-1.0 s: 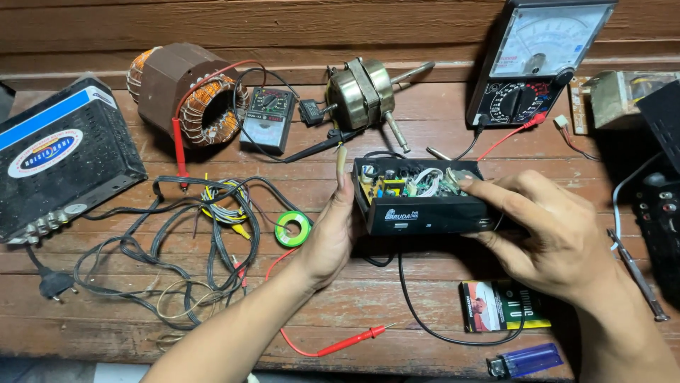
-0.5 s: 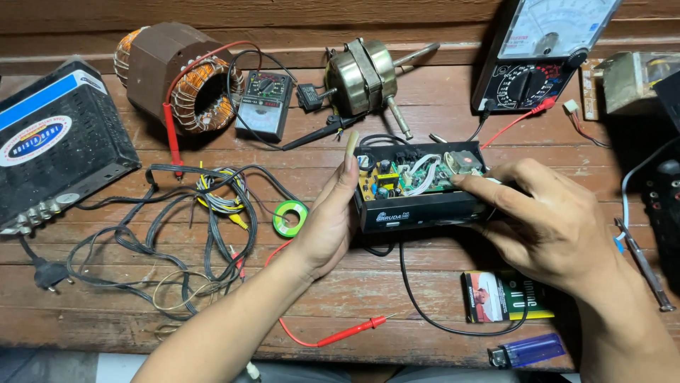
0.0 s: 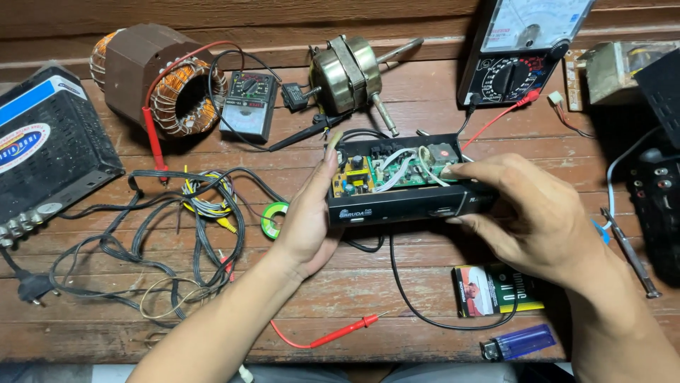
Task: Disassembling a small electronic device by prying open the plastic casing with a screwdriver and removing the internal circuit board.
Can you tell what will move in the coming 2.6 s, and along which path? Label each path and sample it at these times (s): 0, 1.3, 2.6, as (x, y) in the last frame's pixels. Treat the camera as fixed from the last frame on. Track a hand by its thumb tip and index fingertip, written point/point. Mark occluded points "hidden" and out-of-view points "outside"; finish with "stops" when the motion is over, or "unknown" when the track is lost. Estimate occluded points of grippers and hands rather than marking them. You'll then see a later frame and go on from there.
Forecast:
left hand: (332, 154)/(346, 129) (331, 154)/(357, 146) (330, 152)/(357, 145)
right hand: (459, 219)/(462, 172) (465, 217)/(490, 164) (466, 220)/(499, 171)

